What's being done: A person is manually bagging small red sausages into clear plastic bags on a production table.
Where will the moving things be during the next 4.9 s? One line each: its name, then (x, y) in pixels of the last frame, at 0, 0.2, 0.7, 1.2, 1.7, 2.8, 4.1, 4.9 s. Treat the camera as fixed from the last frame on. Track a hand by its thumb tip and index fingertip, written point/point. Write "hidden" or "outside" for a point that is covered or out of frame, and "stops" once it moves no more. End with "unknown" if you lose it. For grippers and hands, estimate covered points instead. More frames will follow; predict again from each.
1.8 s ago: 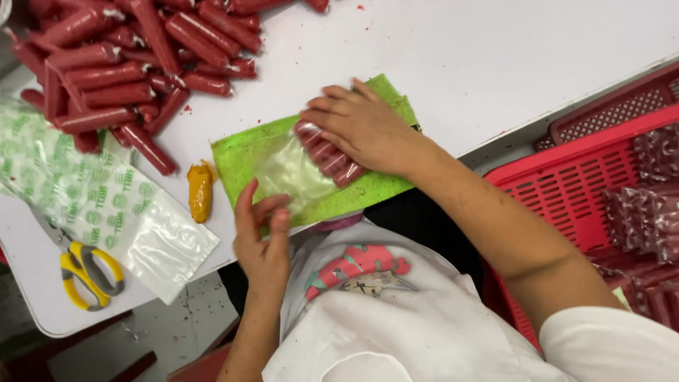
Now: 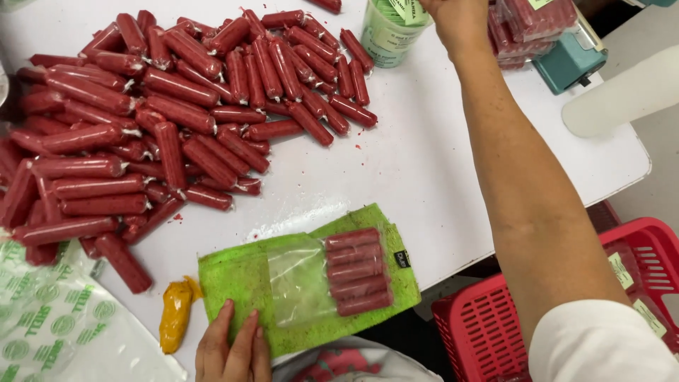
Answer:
clear bag of five red sausages: (334, 276) (334, 276) (334, 276) (336, 281) (346, 280) (357, 290) (374, 267) (512, 108)
pale green paper label: hidden (359, 125) (319, 215) (281, 298) (323, 272) (372, 284) hidden (514, 104)
left hand: (256, 325)/(251, 313) (255, 334)/(240, 319) (356, 352)/(352, 329) (273, 290)/(269, 291) (320, 272)/(315, 274) (311, 331)/(303, 333) (349, 296)/(333, 247) (344, 292)/(347, 269)

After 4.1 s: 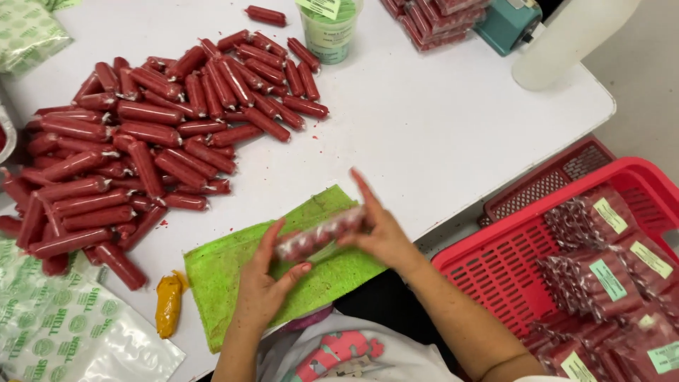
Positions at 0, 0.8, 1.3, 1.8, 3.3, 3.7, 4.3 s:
clear bag of five red sausages: (320, 233) (449, 76) (439, 79) (428, 82) (428, 82) hidden hidden
clear plastic bag: (127, 345) (127, 345) (127, 345) (131, 353) (338, 204) (340, 190) (337, 190)
left hand: (307, 265)/(287, 224) (303, 262)/(302, 241) (195, 346)/(199, 330) (147, 364)/(149, 366) (282, 267)/(264, 236) (223, 164)/(201, 153) (176, 211)/(178, 194)
right hand: (340, 241)/(358, 169) (436, 95)/(436, 67) (406, 155)/(417, 125) (262, 336)/(244, 270) (320, 249)/(323, 240) (342, 239)/(330, 242) (332, 244)/(318, 238)

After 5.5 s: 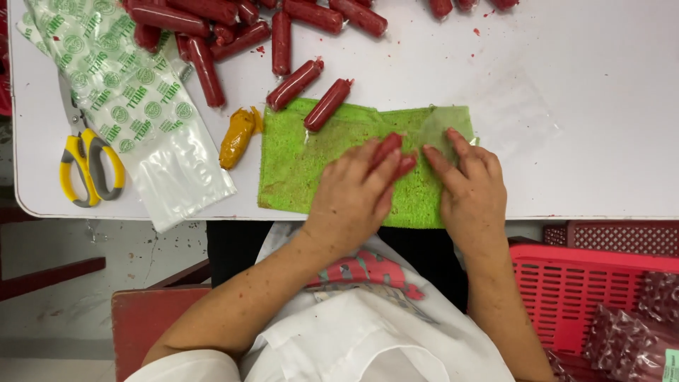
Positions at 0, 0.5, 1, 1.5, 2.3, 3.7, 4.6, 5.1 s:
clear plastic bag: (493, 122) (494, 120) (498, 116) (493, 121) (497, 113) (491, 117) (471, 71) (432, 75)
small red sausage: (395, 172) (390, 187) stops
small red sausage: (295, 84) (302, 80) (379, 172) stops
small red sausage: (328, 104) (328, 104) (328, 104) (328, 104) (328, 104) (328, 104) (434, 166) (336, 108)
small red sausage: (359, 15) (359, 15) (359, 15) (359, 15) (359, 15) (359, 15) (430, 139) hidden
small red sausage: hidden hidden hidden hidden hidden (320, 79) (438, 127) hidden
small red sausage: (281, 42) (281, 42) (281, 42) (281, 42) (281, 42) (315, 50) (455, 119) hidden
left hand: (391, 182)/(399, 152) (304, 99)/(313, 66) (327, 82)/(323, 49) unknown
right hand: (451, 169)/(428, 148) (462, 169)/(437, 156) (452, 162)/(449, 143) (456, 170)/(440, 155) (455, 161)/(446, 147) (455, 168)/(437, 154) (443, 108)/(456, 100) (369, 116)/(336, 47)

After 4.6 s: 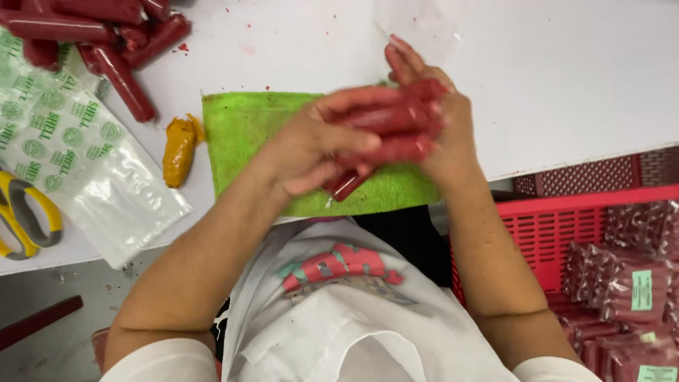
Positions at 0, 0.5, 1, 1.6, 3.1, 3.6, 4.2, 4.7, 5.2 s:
clear plastic bag: (419, 37) (379, 48) (271, 77) (248, 68) (279, 83) (279, 83) (279, 83) (279, 83) (267, 77)
small red sausage: (350, 183) (350, 183) (350, 183) (350, 183) (361, 189) (371, 155) stops
small red sausage: (332, 150) (332, 150) (332, 150) (332, 150) (339, 145) (323, 133) stops
small red sausage: (342, 162) (342, 162) (342, 162) (342, 162) (348, 178) (355, 160) (357, 142) stops
small red sausage: (395, 149) (281, 100) (282, 85) (283, 69) (317, 90) stops
small red sausage: (387, 120) hidden hidden (269, 65) (300, 81) stops
small red sausage: (393, 106) hidden hidden (254, 57) (284, 61) stops
small red sausage: (408, 95) hidden hidden (234, 44) (270, 41) stops
small red sausage: (58, 28) (58, 28) (58, 28) (58, 28) (58, 28) (58, 28) (32, 27) (94, 144) (241, 107)
left hand: (374, 151)/(389, 96) (304, 95)/(275, 46) (225, 138)/(219, 62) (261, 96)/(256, 68) (334, 167)/(317, 144) (366, 205)/(352, 160) (25, 45)/(46, 64) (114, 148)/(45, 102) (248, 128)/(241, 100)
right hand: (397, 82)/(409, 71) (320, 103)/(264, 33) (253, 143)/(190, 74) (299, 40)/(283, 15) (363, 160)/(351, 153) (392, 158)/(394, 125) (388, 142)/(373, 129) (389, 74)/(370, 55) (310, 24)/(304, 7)

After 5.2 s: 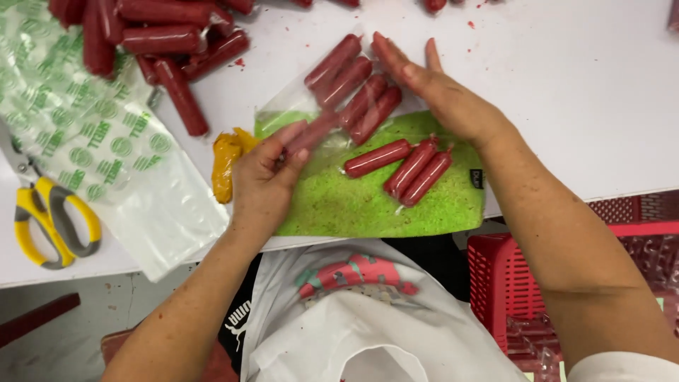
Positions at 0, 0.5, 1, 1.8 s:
clear plastic bag: (334, 104) (368, 60) (425, 46) (384, 71)
small red sausage: (376, 116) (406, 81) (466, 56) (429, 57)
small red sausage: (362, 102) (396, 65) (451, 45) (413, 48)
small red sausage: (345, 83) (377, 36) (417, 25) (377, 34)
small red sausage: (333, 62) (363, 18) (402, 14) (357, 29)
small red sausage: (311, 134) (367, 70) (434, 35) (396, 40)
left hand: (308, 151)/(302, 123) (333, 110)/(320, 113) (361, 88)/(334, 90) (329, 125)/(322, 129)
right hand: (407, 65)/(377, 38) outside (436, 80)/outside (359, 88)/(335, 62)

